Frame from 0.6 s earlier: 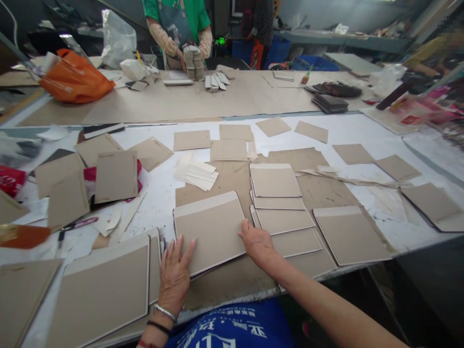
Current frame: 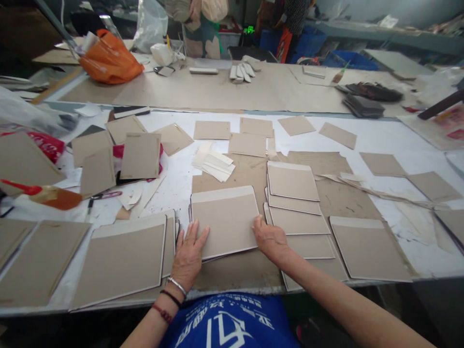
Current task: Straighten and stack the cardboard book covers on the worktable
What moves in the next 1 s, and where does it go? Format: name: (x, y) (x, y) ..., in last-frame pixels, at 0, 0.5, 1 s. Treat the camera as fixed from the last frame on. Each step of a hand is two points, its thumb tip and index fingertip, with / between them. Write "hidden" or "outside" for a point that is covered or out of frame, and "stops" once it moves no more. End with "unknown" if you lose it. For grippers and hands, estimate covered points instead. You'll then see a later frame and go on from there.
right hand: (255, 227)/(259, 218) (231, 219)/(232, 200) (225, 228)/(224, 206)

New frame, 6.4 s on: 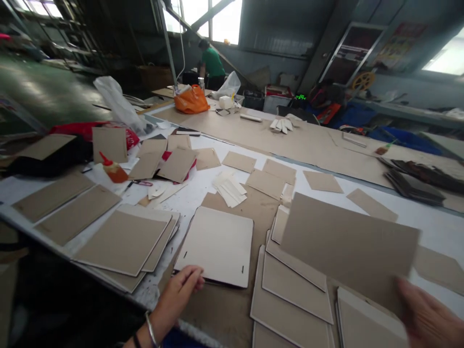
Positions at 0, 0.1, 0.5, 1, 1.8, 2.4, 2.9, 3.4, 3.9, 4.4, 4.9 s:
brown cardboard cover panel: hidden hidden (208, 236) (212, 241) (213, 245) stops
left hand: (202, 271)/(204, 274) (183, 254)/(186, 256) (173, 239)/(176, 247) (179, 248)/(176, 256) (180, 252)/(176, 260) stops

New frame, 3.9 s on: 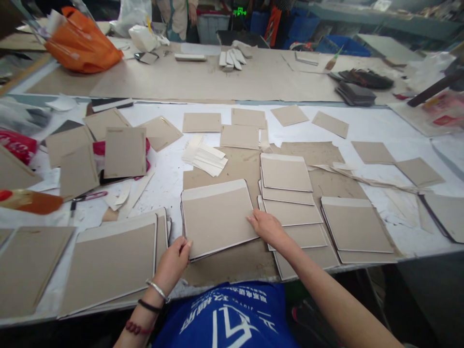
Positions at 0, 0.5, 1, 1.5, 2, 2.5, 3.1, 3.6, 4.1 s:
left hand: (191, 242)/(188, 252) (190, 243)/(187, 251) (189, 243)/(188, 252) (186, 245)/(196, 227) (191, 245)/(196, 226) (197, 247)/(198, 225) (198, 246)/(200, 225) (196, 244)/(200, 224) (213, 227)/(208, 209)
right hand: (249, 218)/(253, 220) (250, 217)/(254, 220) (250, 217)/(254, 220) (251, 218)/(252, 219) (251, 217)/(254, 221) (251, 218)/(254, 222) (249, 218)/(256, 222) (217, 218)/(216, 196) (218, 222)/(216, 198)

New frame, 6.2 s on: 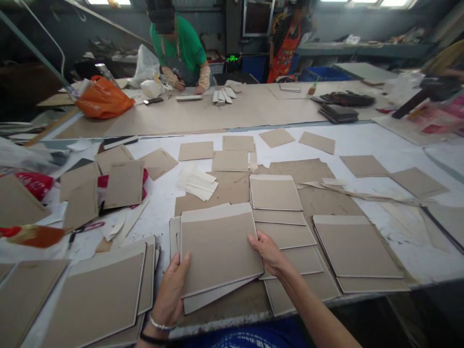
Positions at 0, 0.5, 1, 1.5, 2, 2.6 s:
brown cardboard cover panel: (220, 251) (203, 265) (202, 247) (207, 246) (217, 244) (235, 244)
left hand: (192, 252)/(193, 245) (169, 255)/(176, 248) (154, 266)/(180, 252) (182, 268)/(186, 256) (197, 267)/(196, 255) (216, 265)/(209, 249)
right hand: (249, 236)/(245, 234) (231, 246)/(229, 237) (231, 238)/(229, 231) (235, 235)/(233, 228) (246, 232)/(242, 227) (273, 266)/(267, 247)

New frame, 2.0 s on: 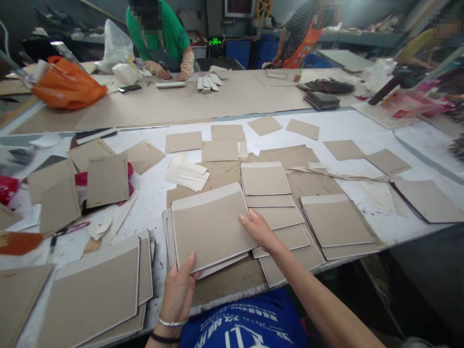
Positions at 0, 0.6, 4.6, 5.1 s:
brown cardboard cover panel: (213, 230) (228, 228) hidden hidden
brown cardboard cover panel: (220, 151) (220, 151) (218, 146) (217, 136)
left hand: (194, 252)/(192, 243) (213, 249)/(205, 236) unknown
right hand: (240, 216)/(236, 211) (267, 242)/(261, 227) (223, 155)/(219, 149) (221, 140)/(220, 142)

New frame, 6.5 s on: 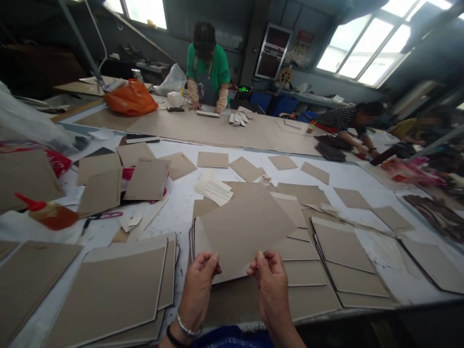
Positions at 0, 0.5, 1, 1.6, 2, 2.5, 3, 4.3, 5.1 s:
brown cardboard cover panel: (245, 230) (234, 243) (230, 248) stops
left hand: (219, 255)/(218, 262) (204, 259)/(200, 265) (205, 257)/(200, 265) (202, 259)/(198, 268) (201, 259)/(197, 268) (200, 260)/(197, 269) (202, 261)/(197, 269) (198, 265)/(203, 258) (204, 269)/(225, 261)
right hand: (259, 252)/(262, 256) (272, 237)/(271, 242) (260, 251)/(263, 256) (258, 253)/(262, 257) (257, 253)/(262, 257) (257, 253)/(262, 257) (258, 254)/(261, 257) (258, 253)/(260, 256) (251, 245)/(253, 239)

